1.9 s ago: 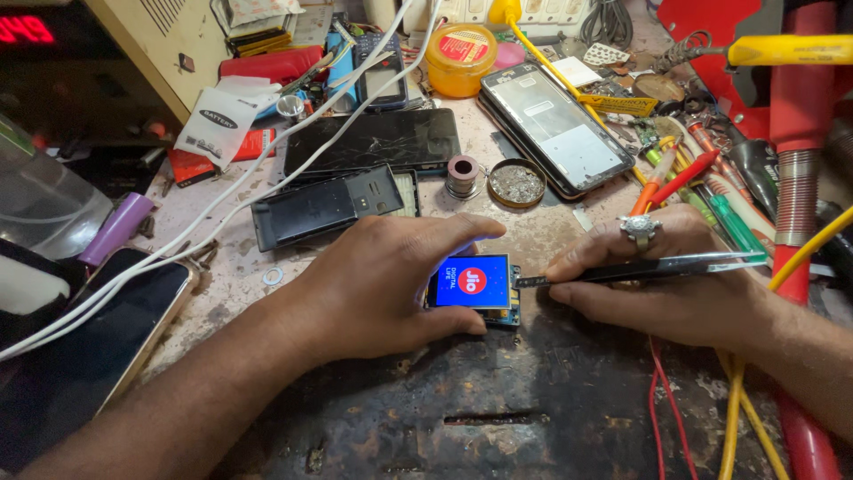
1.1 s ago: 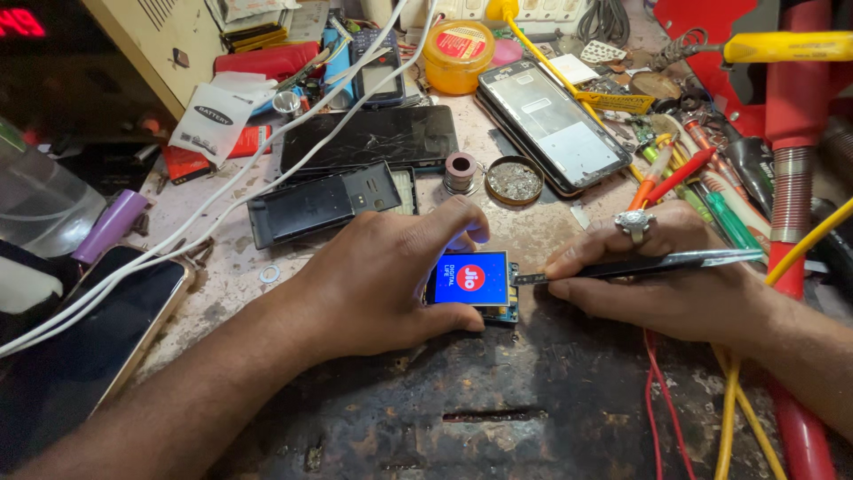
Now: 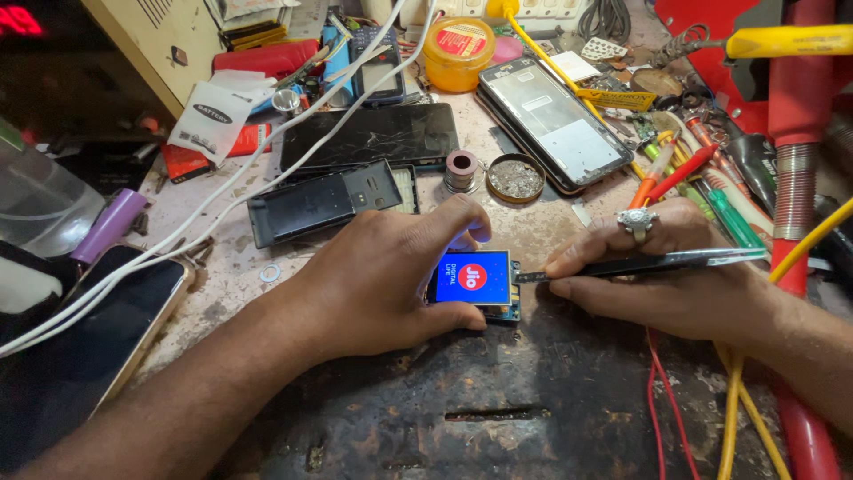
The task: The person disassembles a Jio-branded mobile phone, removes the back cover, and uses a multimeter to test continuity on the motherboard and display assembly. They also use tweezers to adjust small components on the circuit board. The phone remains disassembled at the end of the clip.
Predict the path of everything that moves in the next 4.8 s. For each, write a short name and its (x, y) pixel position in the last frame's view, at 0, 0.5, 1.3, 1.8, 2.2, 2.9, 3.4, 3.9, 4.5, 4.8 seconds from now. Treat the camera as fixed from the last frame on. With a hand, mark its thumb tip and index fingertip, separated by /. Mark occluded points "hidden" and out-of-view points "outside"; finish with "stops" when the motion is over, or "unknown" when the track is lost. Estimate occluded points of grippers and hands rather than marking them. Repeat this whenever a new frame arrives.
black metal tweezers: (640, 264) (640, 263) (642, 264) (637, 260) (641, 265) (640, 273) (637, 270) (638, 238) (564, 208) (563, 207)
right hand: (572, 296)/(556, 270) (572, 293)/(560, 274) (571, 295)/(558, 274) (563, 293)/(553, 276) (568, 296)/(560, 278) (573, 306)/(563, 291) (575, 304)/(565, 291) (578, 276)/(574, 251) (542, 256)/(535, 227) (537, 257)/(532, 227)

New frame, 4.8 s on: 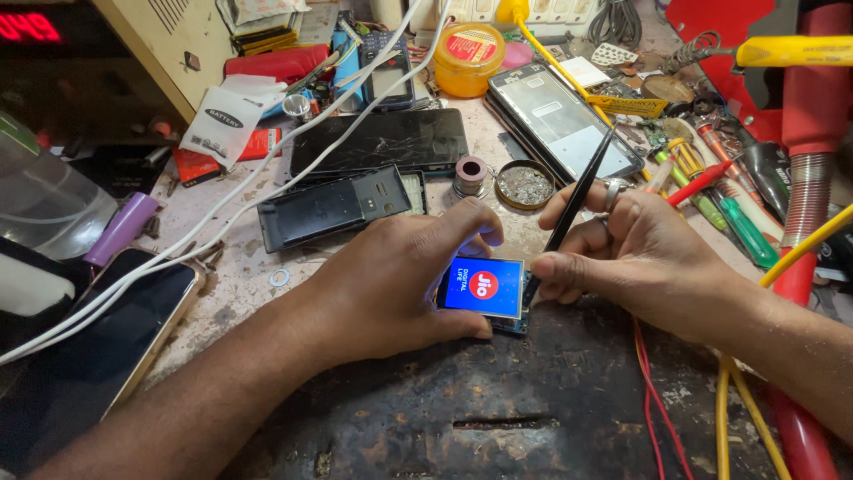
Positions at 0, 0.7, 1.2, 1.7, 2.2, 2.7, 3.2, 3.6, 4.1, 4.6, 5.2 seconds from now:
black metal tweezers: (572, 213) (573, 213) (575, 213) (573, 216) (572, 215) (572, 215) (573, 215) (632, 211) (663, 158) (585, 261) (561, 280)
right hand: (545, 263)/(540, 232) (545, 265)/(541, 235) (547, 265)/(543, 234) (548, 266)/(545, 234) (547, 266)/(544, 234) (547, 269)/(544, 234) (549, 269)/(547, 236) (584, 259)/(586, 239) (642, 217)/(619, 161) (602, 275)/(568, 236) (600, 297)/(554, 265)

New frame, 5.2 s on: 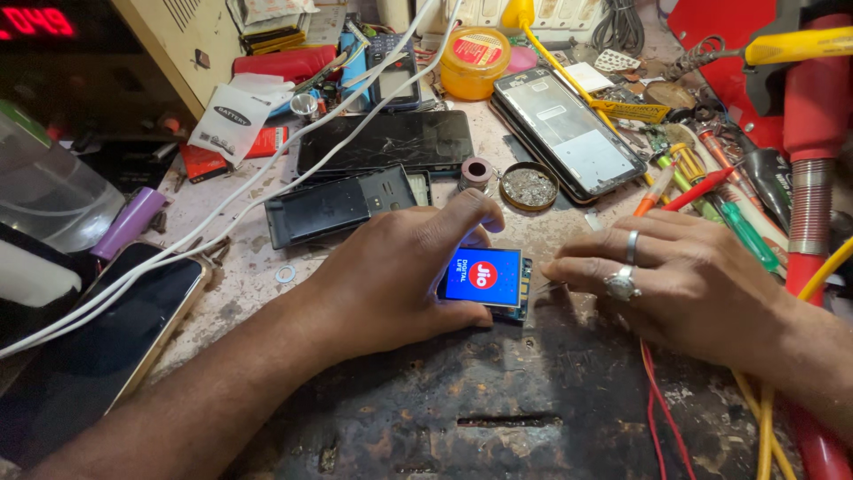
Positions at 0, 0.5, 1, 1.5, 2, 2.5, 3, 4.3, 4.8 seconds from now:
right hand: (601, 299)/(555, 266) (594, 305)/(554, 274) (594, 296)/(556, 270) (590, 296)/(555, 271) (584, 291)/(554, 268) (584, 293)/(551, 271) (585, 294)/(547, 271) (590, 293)/(554, 263) (583, 288)/(553, 263)

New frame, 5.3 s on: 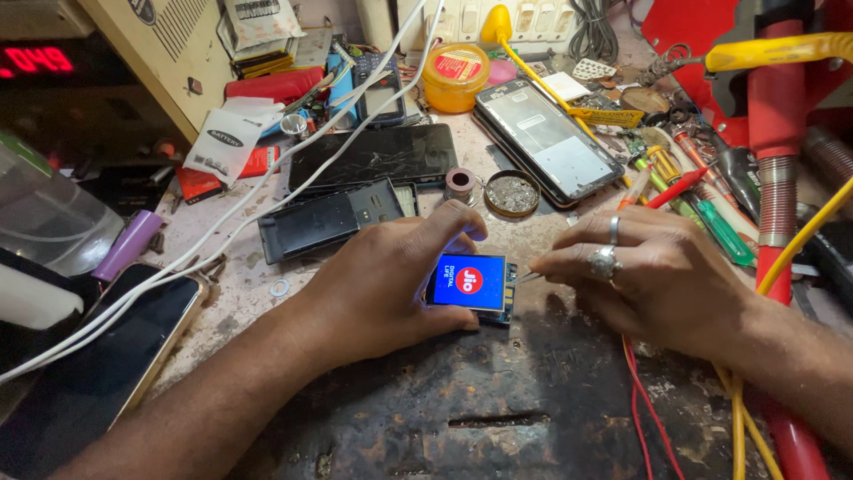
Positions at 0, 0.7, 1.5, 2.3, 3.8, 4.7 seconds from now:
disassembled Jio phone with blue screen: (453, 280) (453, 279) (454, 280) (452, 279) (455, 287) (475, 284)
black metal tweezers: (541, 275) (543, 276) (542, 281) (544, 273) (598, 230) (629, 212)
left hand: (473, 325)/(474, 232) (474, 326)/(474, 231) (474, 326)/(473, 232) (473, 327)/(473, 232) (479, 345)/(481, 221) (473, 337)/(459, 217)
right hand: (577, 285)/(545, 260) (571, 286)/(545, 263) (572, 302)/(540, 276) (575, 288)/(547, 264) (576, 241)/(561, 214) (610, 232)/(596, 184)

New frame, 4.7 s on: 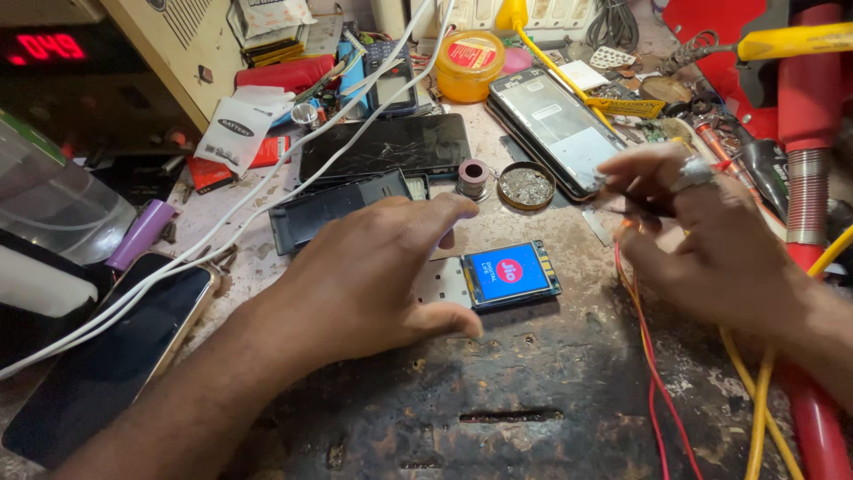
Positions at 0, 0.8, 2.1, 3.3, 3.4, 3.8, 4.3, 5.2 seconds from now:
disassembled Jio phone with blue screen: (488, 276) (488, 276) (488, 276) (492, 281) (500, 280) (518, 251) (515, 285) (501, 258)
black metal tweezers: (645, 207) hidden (592, 317) stops
red test probe: (721, 165) (711, 181) (551, 176) (363, 187) (360, 192) (391, 210) (438, 290) (495, 320)
orange test probe with clear LED tip: (624, 228) (624, 224) (659, 145) (559, 215) (569, 214) (578, 205) (612, 205) (692, 241)
left hand: (482, 331)/(469, 209) (452, 201)/(450, 171) (509, 249)/(485, 180) (444, 165)/(448, 146) (455, 170)/(457, 155) (470, 196)/(468, 198) (501, 288)/(508, 261) (508, 339)/(516, 308)
right hand: (624, 227)/(611, 178) (620, 228)/(602, 220) (629, 152)/(634, 126) (545, 310)/(518, 252) (555, 314)/(525, 245) (532, 308)/(537, 229) (629, 209)/(595, 209) (648, 256)/(638, 228)

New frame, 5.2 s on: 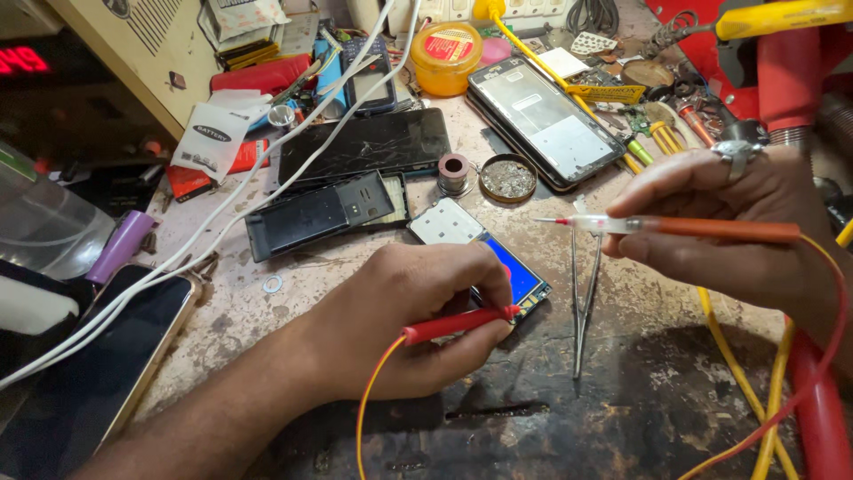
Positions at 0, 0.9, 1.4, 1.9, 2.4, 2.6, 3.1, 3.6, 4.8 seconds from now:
orange test probe with clear LED tip: (680, 227) (656, 250) stops
left hand: (496, 335)/(503, 303) (497, 337)/(494, 317) (497, 337)/(492, 314) (497, 336)/(492, 314) (498, 336)/(492, 316) (499, 336)/(492, 320) (497, 335)/(492, 315) stops
right hand: (636, 244)/(625, 216) (613, 280)/(604, 265) (607, 283)/(595, 270) (610, 284)/(595, 268) (618, 286)/(599, 263) (628, 288)/(606, 260) (615, 282)/(606, 265) stops

